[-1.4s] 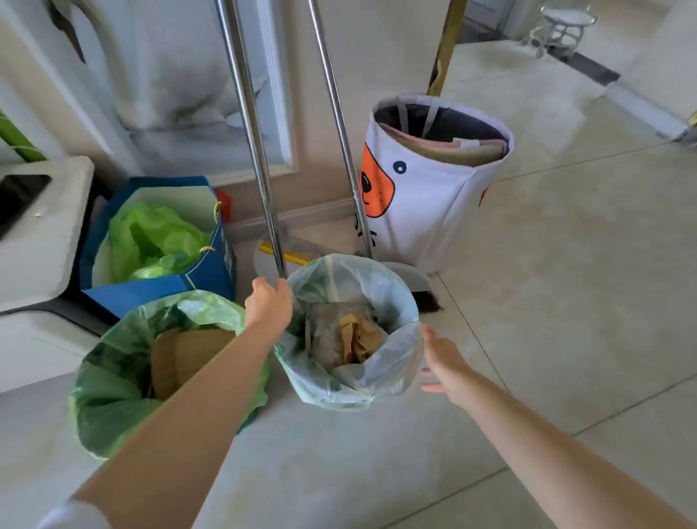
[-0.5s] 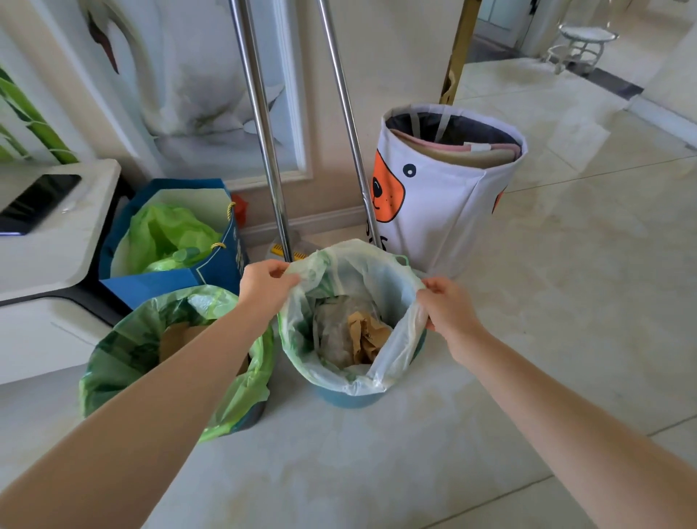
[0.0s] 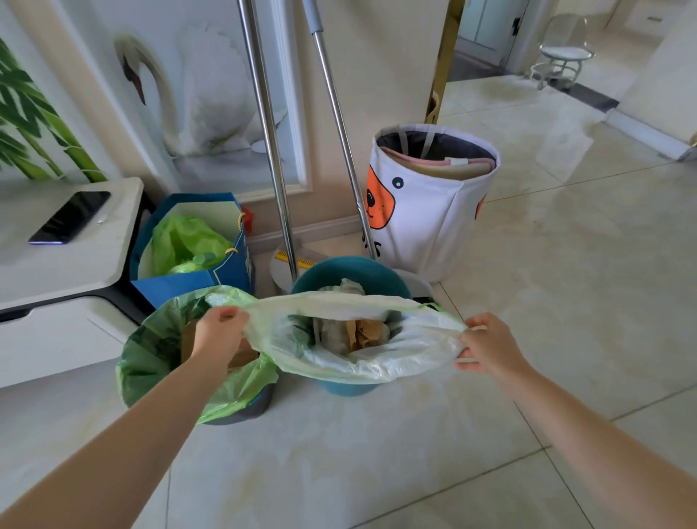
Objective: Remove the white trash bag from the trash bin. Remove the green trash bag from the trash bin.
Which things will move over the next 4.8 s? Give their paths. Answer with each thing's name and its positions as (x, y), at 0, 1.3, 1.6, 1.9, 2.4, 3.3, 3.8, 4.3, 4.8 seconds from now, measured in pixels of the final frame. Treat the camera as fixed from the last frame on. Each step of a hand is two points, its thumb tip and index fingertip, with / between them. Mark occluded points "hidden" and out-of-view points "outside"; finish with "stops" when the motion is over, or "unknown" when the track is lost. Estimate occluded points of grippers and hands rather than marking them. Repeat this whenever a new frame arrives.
white leaf-print trash bag: (351, 337) (336, 238) (327, 249) (328, 348) (338, 481) (356, 423) (349, 437) stops
left hand: (243, 313)/(239, 309) (104, 106)/(123, 111) outside outside outside/(136, 522) (205, 436)/(208, 441) (101, 408)/(111, 408) (112, 399)/(118, 392) (123, 390)/(129, 386)
right hand: (464, 338)/(462, 329) (533, 137)/(518, 122) (632, 57)/(606, 35) (642, 138)/(609, 103) (459, 412)/(463, 366) (468, 340)/(453, 335) (300, 333)/(308, 337) (272, 349)/(265, 349) (262, 349)/(269, 343)

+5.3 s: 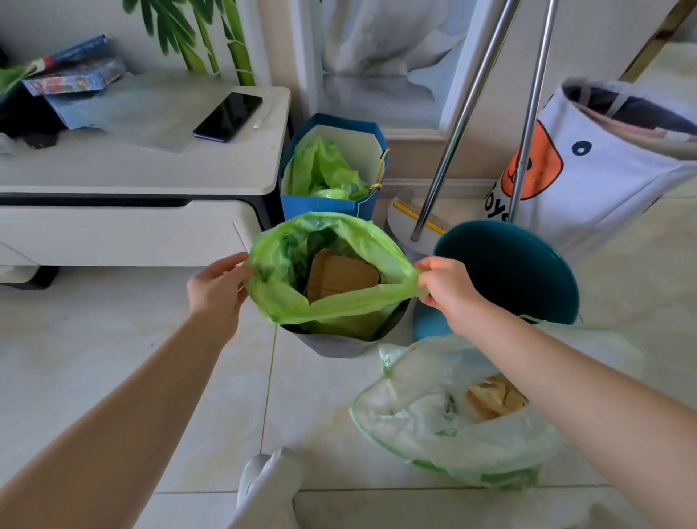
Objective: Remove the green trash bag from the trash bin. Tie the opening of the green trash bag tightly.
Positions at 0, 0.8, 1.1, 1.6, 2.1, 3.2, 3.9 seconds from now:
green lime-print trash bag: (332, 274) (328, 240) (330, 205) (286, 294) outside outside outside
left hand: (252, 270)/(248, 259) (233, 183)/(234, 202) (183, 100)/(190, 129) outside outside (232, 484)/(210, 445) (238, 456)/(241, 460)
right hand: (422, 284)/(408, 272) (436, 197)/(419, 182) (487, 115)/(474, 101) outside (514, 375)/(488, 376) (448, 490)/(466, 479) (458, 487)/(454, 492)

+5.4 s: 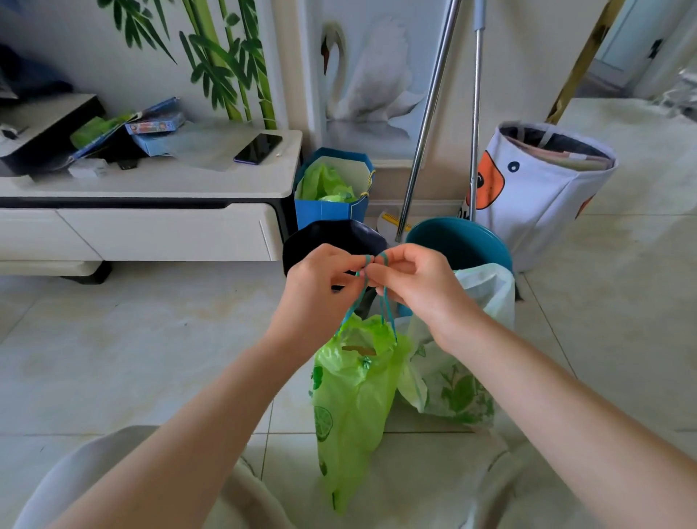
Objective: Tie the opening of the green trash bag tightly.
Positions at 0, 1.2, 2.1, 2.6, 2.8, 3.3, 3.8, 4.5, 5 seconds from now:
green lime-print trash bag: (354, 401) (379, 423) (376, 430) (412, 427) (417, 422) (394, 406) (367, 404) (375, 444) (374, 436)
left hand: (362, 278)/(378, 259) (384, 335)/(366, 355) (382, 356)/(380, 338) (404, 364)/(389, 346) (409, 359)/(408, 348) (373, 316)/(379, 326) (351, 313)/(349, 333) (382, 347)/(372, 367) (376, 341)/(377, 368)
right hand: (367, 268)/(370, 264) (390, 252)/(380, 265) (395, 247)/(377, 250) (402, 232)/(389, 233) (410, 226)/(398, 226) (448, 229)/(433, 229) (449, 236)/(436, 244) (392, 295)/(390, 275) (397, 336)/(389, 347)

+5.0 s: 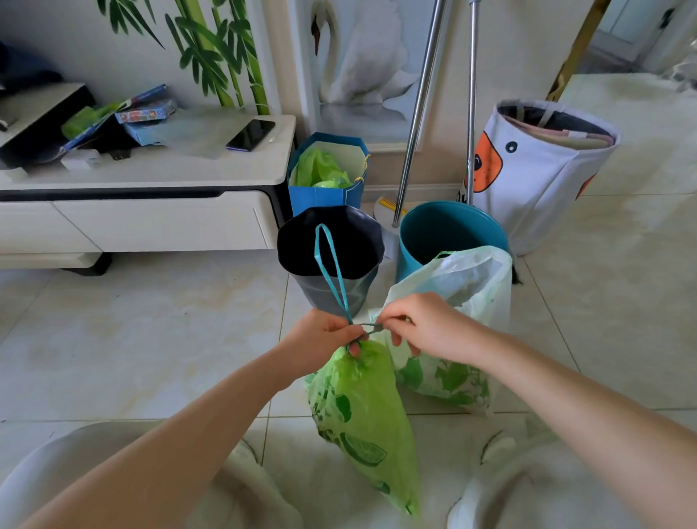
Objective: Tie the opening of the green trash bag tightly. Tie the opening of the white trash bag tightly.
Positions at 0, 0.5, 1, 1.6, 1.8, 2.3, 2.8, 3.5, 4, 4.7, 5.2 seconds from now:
white leaf-print trash bag: (455, 325) (455, 325) (455, 325) (455, 325) (455, 325) (455, 325) (455, 325) (455, 325) (455, 325) (473, 306) (478, 294)
green lime-print trash bag: (363, 417) (364, 396) (378, 425) (345, 427) (338, 429) (349, 425) (318, 396) (316, 391) (333, 398) stops
left hand: (366, 325)/(366, 351) (366, 320)/(370, 331) (356, 332)/(359, 325) (354, 331)/(351, 329) (356, 334)/(351, 331) (344, 330)/(337, 331) (310, 313)/(307, 315) (263, 332)/(262, 334) (297, 276)/(300, 250) (405, 295)/(405, 282) (440, 273)/(433, 254)
right hand: (386, 319)/(378, 330) (387, 314)/(380, 321) (364, 328)/(362, 324) (363, 341)/(355, 329) (360, 346)/(356, 343) (363, 316)/(380, 331) (371, 280)/(371, 296) (386, 304)/(382, 315) (438, 295)/(437, 293) (478, 301)/(487, 318) (487, 292)/(481, 302)

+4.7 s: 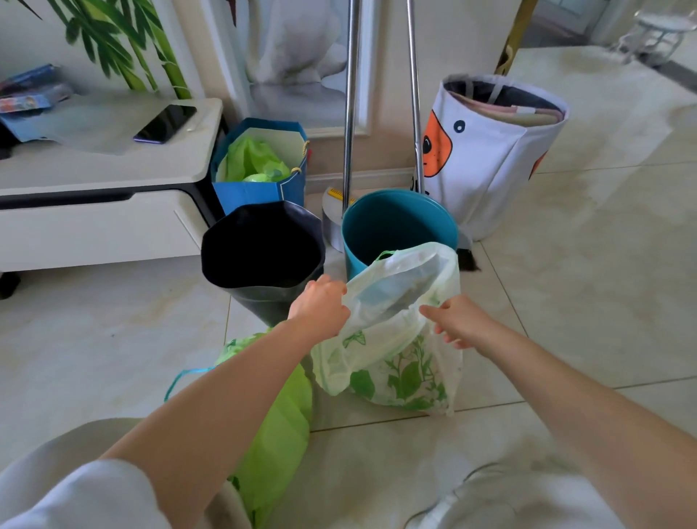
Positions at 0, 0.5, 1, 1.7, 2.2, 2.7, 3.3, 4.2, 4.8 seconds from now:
white leaf-print trash bag: (392, 336) (401, 315) (422, 322) (443, 414) (433, 429) outside hidden hidden hidden
left hand: (343, 304)/(344, 288) (382, 274)/(376, 252) (377, 258)/(369, 272) (332, 298)/(332, 301) (347, 297)/(345, 305) (335, 289)/(340, 304) (372, 221)/(379, 223) (403, 274)/(430, 276) (454, 342)/(443, 350)
right hand: (422, 305)/(433, 323) (433, 294)/(428, 305) (485, 278)/(481, 281) (471, 341)/(500, 340) (496, 390)/(502, 396) (517, 352)/(517, 356) (527, 211)/(517, 220) (444, 287)/(445, 289) (473, 221)/(470, 230)

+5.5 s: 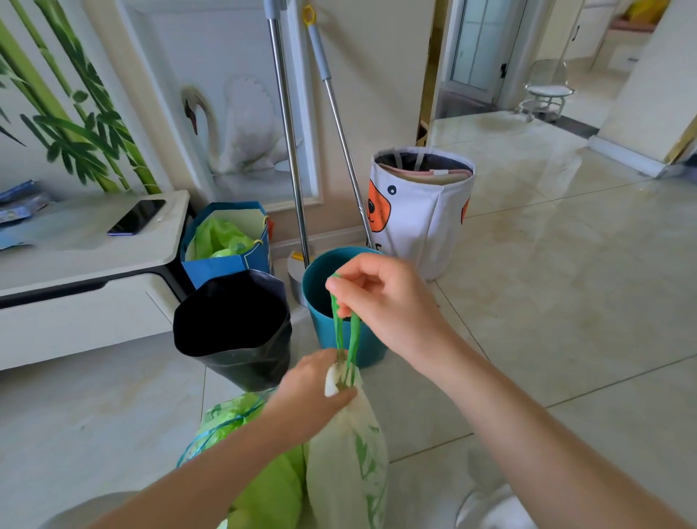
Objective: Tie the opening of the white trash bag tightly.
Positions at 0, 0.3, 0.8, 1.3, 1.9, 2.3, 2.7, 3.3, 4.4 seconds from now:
white leaf-print trash bag: (348, 453) (335, 447) (331, 458) (334, 459) (340, 458) (335, 472) (331, 469) (330, 469) (330, 479)
left hand: (357, 382)/(349, 353) (337, 363)/(331, 366) (330, 364)/(330, 370) (336, 360)/(340, 373) (363, 380)/(357, 397) (344, 374)/(344, 395) (331, 359)/(337, 363) (322, 372)/(322, 369) (326, 377)/(322, 369)
right hand: (335, 281)/(334, 289) (332, 273)/(320, 286) (378, 265)/(359, 276) (382, 280)/(382, 289) (336, 301)/(330, 289) (345, 386)/(350, 393) (351, 377)/(359, 405) (325, 376)/(324, 373) (334, 380)/(324, 384)

